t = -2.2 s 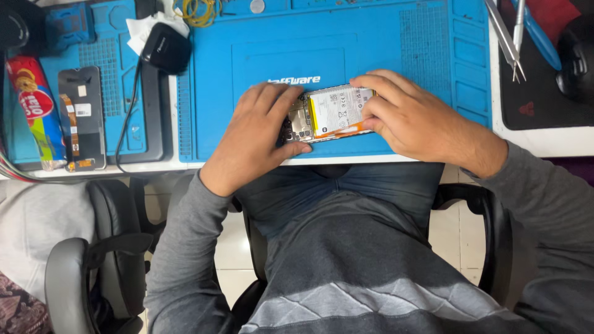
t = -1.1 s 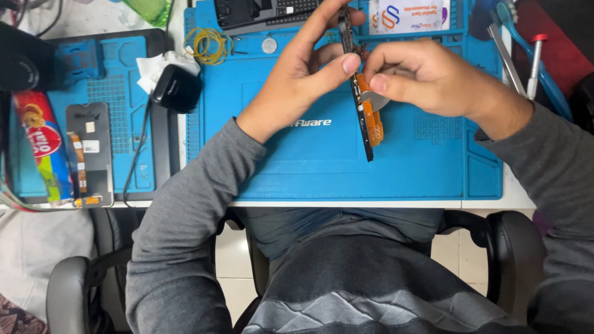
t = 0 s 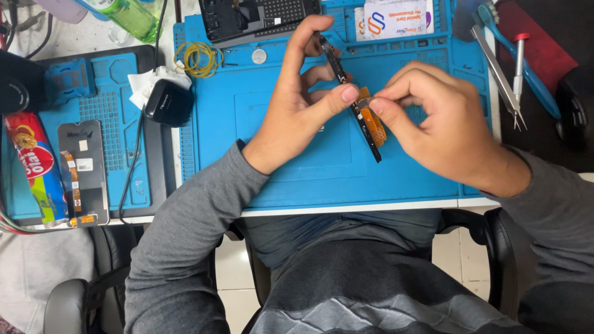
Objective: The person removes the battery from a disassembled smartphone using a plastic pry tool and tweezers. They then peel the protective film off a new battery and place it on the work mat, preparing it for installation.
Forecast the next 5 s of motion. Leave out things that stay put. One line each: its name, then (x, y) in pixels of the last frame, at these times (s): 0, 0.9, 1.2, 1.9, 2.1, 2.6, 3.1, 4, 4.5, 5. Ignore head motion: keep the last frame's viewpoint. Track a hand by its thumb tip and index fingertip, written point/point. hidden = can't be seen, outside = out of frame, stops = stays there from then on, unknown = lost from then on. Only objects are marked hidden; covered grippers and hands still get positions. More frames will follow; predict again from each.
opened smartphone chassis: (350, 96) (351, 98) (341, 93) (336, 87) (337, 90) (343, 92) (340, 93) (329, 90) (336, 89) (359, 127)
phone battery with orange pull tab: (367, 119) (367, 114) (359, 112) (351, 115) (352, 117) (359, 112) (356, 104) (346, 107) (352, 106) (372, 157)
small triangular pry pick: (366, 103) (369, 106) (421, 90) hidden hidden hidden (387, 95) stops
left hand: (355, 98)/(324, 27) (358, 96)/(324, 34) (344, 91)/(314, 22) (333, 86)/(309, 16) (337, 82)/(305, 16) (359, 122)/(298, 13) (356, 123)/(296, 20) (342, 119)/(286, 34) (354, 122)/(295, 30) (366, 164)/(344, 47)
right hand: (376, 106)/(383, 103) (376, 109)/(392, 108) (430, 78)/(434, 72) (362, 131)/(352, 122) (363, 123)/(350, 120) (369, 112)/(356, 113) (359, 116)/(362, 125) (354, 127)/(368, 136) (358, 126)/(367, 136) (361, 135)/(380, 145)

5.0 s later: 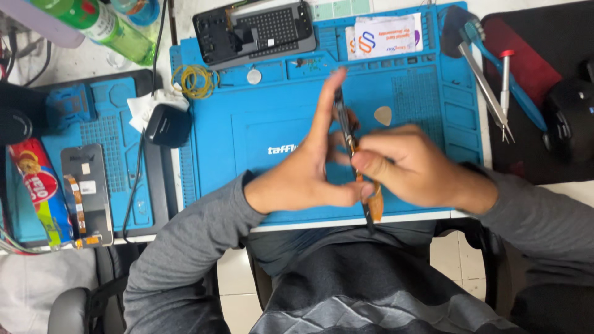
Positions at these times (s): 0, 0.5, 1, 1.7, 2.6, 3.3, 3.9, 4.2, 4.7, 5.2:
opened smartphone chassis: (354, 156) (354, 174) (352, 173) (352, 172) (352, 174) (350, 174) (350, 175) (348, 167) stops
phone battery with orange pull tab: (367, 186) (363, 196) (362, 197) (361, 196) (360, 197) (359, 197) (360, 197) (361, 189) stops
left hand: (361, 195)/(338, 78) (356, 200)/(356, 107) (355, 201)/(356, 106) (355, 200)/(352, 110) (354, 201)/(351, 112) (353, 202)/(353, 111) (354, 201)/(351, 108) (356, 196)/(346, 100) (348, 196)/(340, 101) (351, 196)/(335, 103)
right hand: (356, 164)/(375, 170) (357, 172)/(365, 183) (357, 173)/(371, 183) (358, 174)/(369, 181) (357, 176)/(370, 184) (357, 177)/(372, 184) (359, 175)/(372, 184) (366, 228)/(378, 209) (356, 220)/(358, 224) (361, 222)/(363, 226)

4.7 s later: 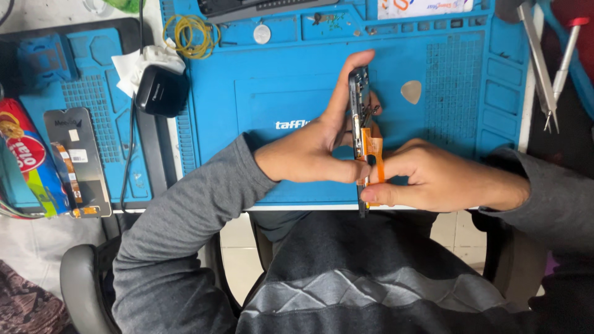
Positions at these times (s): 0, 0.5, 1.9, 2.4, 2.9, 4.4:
opened smartphone chassis: (360, 141) (358, 142) (356, 145) (354, 148) (349, 142) (353, 119)
phone battery with orange pull tab: (371, 167) (371, 169) (373, 171) (374, 168) (380, 164) (418, 106)
left hand: (360, 175)/(360, 59) (364, 176)/(353, 61) (366, 180)/(351, 64) (360, 174)/(350, 63) (350, 165)/(343, 62) (352, 147)/(333, 16)
right hand: (367, 201)/(368, 204) (372, 203)/(374, 206) (373, 205)/(380, 209) (373, 203)/(378, 208) (376, 197)/(381, 201) (411, 111)/(418, 66)

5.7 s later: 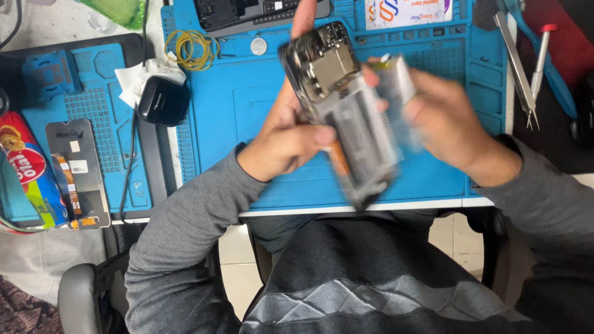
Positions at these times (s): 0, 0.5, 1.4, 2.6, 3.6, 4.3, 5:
opened smartphone chassis: (342, 114) (282, 84) (260, 97) (250, 119) (250, 119) (250, 119) (280, 104)
phone battery with orange pull tab: (399, 102) (398, 81) (361, 137) (365, 138) (365, 144) (371, 150) (399, 162)
left hand: (327, 132)/(308, 14) (286, 87)/(290, 28) (290, 156)/(281, 89) (348, 179)/(369, 151) (342, 179)/(345, 128) (338, 174)/(353, 130) (283, 146)/(246, 80)
right hand: (416, 93)/(382, 69) (422, 54)/(381, 58) (378, 176)/(369, 118) (387, 181)/(374, 144) (395, 172)/(401, 129) (380, 171)/(378, 118) (380, 177)/(385, 117)

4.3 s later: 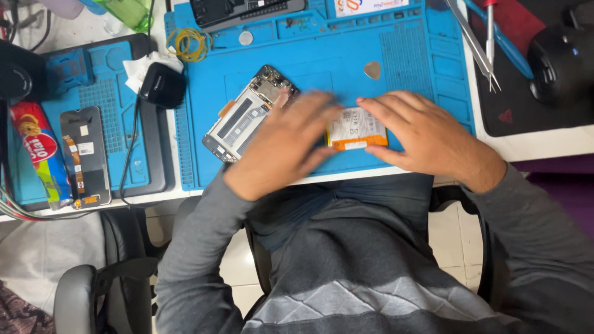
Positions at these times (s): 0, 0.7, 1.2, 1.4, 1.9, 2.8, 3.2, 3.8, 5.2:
opened smartphone chassis: (250, 113) (274, 92) (358, 85) (358, 86) (359, 87) (344, 113) (341, 122) (343, 130) (338, 122)
phone battery with orange pull tab: (357, 129) (377, 132) stops
left hand: (329, 155)/(338, 109) (278, 131)/(240, 64) (328, 128)/(318, 72) (326, 130)/(319, 75) (321, 126)/(321, 77) (329, 113)/(318, 73) (335, 114)/(328, 78) (342, 117)/(333, 80) (333, 112)/(322, 72)
right hand: (370, 152)/(362, 100) (369, 157)/(368, 97) (392, 53)/(379, 24) (382, 73)/(384, 12) (373, 81)/(384, 16) (353, 99)/(363, 46) (360, 77)/(355, 68) (363, 78)/(356, 80) (372, 73)/(357, 71)

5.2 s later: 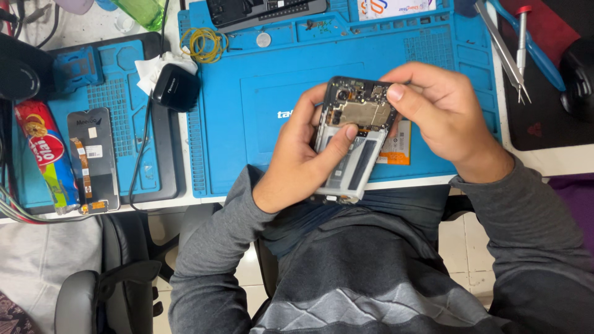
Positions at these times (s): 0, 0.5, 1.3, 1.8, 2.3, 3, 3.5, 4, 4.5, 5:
opened smartphone chassis: (354, 139) (316, 89) hidden hidden hidden outside stops
phone battery with orange pull tab: (394, 144) (394, 144) (394, 144) (394, 144) (394, 144) (377, 85) (317, 68) (345, 89) (350, 94) (337, 84)
left hand: (354, 131)/(344, 92) (310, 96)/(277, 65) (180, 64)/(161, 43) (200, 58)/(187, 44) (280, 90)/(276, 61) (361, 72)/(364, 34) (319, 49)/(329, 16) (358, 71)/(376, 48) (366, 86)/(386, 52) (333, 51)/(375, 33)
right hand: (392, 93)/(376, 90) (342, 153)/(352, 70) (360, 46)/(369, 7) unknown

